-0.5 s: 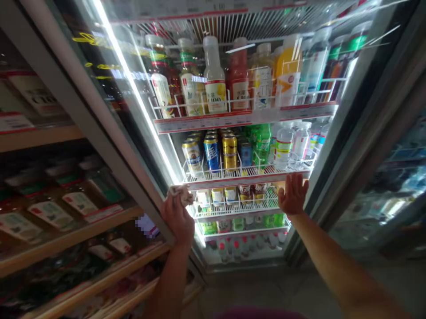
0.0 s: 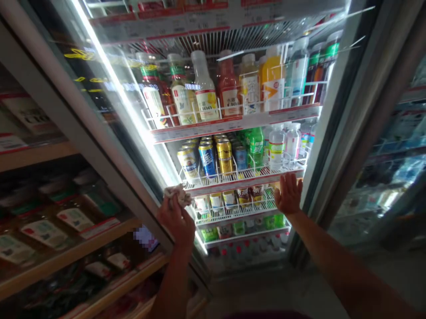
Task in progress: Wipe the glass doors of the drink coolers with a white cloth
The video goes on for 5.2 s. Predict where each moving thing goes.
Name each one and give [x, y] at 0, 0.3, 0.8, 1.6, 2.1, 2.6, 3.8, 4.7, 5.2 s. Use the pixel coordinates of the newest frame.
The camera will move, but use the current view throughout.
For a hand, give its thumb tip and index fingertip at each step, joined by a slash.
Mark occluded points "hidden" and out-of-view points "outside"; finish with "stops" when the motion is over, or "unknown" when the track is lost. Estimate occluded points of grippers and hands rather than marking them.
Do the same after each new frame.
white cleaning cloth: [173, 191] [169, 181] [188, 175] [182, 141] [200, 138] [208, 146] [211, 98] [233, 135] [215, 144]
right hand: [275, 189]/[282, 177] [275, 189]/[280, 176] [275, 189]/[277, 175] [276, 189]/[278, 175] [276, 189]/[280, 176] [267, 151]/[271, 129] [272, 154]/[267, 136] [258, 144]/[258, 117] [219, 156]/[202, 147]

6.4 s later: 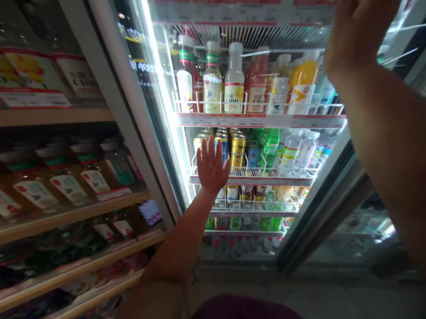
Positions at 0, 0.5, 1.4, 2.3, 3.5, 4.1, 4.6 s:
white cleaning cloth: hidden hidden [244, 44] [301, 62] [318, 124] [321, 139] [291, 156]

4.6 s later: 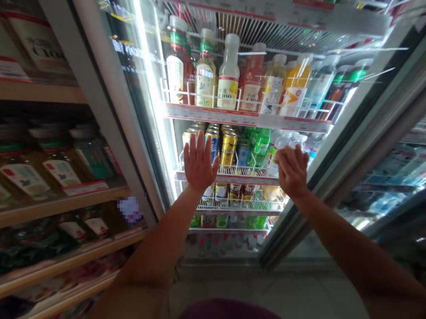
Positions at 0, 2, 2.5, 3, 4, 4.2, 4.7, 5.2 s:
white cleaning cloth: [280, 157] hidden [210, 31] [211, 61] [238, 20] [249, 24] [250, 42] [260, 47]

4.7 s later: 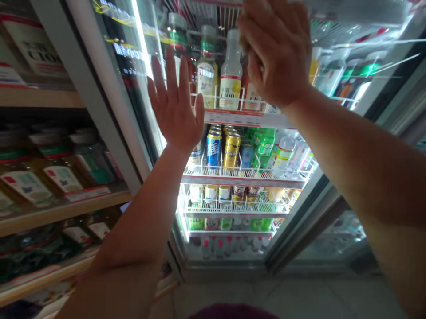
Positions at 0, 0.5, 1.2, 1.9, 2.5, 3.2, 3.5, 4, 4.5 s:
white cleaning cloth: [256, 35] [268, 40] [263, 43] [279, 30] [278, 32] [304, 43] [289, 63] [327, 33] hidden
left hand: [210, 95]/[187, 58] [205, 97]/[184, 59] [206, 97]/[184, 60] [205, 97]/[183, 60] [202, 98]/[183, 61] [203, 97]/[184, 60] stops
right hand: [254, 48]/[239, 14] [249, 60]/[232, 37] [255, 58]/[242, 36] [272, 50]/[251, 30] [273, 54]/[264, 19] [295, 55]/[276, 46] [287, 73]/[272, 64] [314, 56]/[297, 49] unknown

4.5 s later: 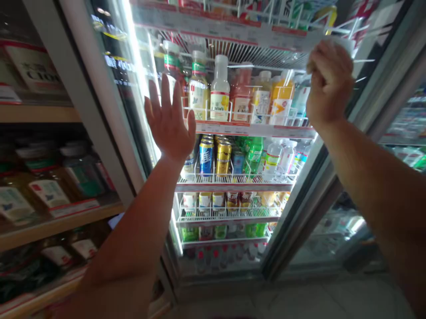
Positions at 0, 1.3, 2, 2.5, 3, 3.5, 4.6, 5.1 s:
white cleaning cloth: hidden [313, 75] [271, 92] [271, 93] [274, 97] [261, 108] hidden hidden

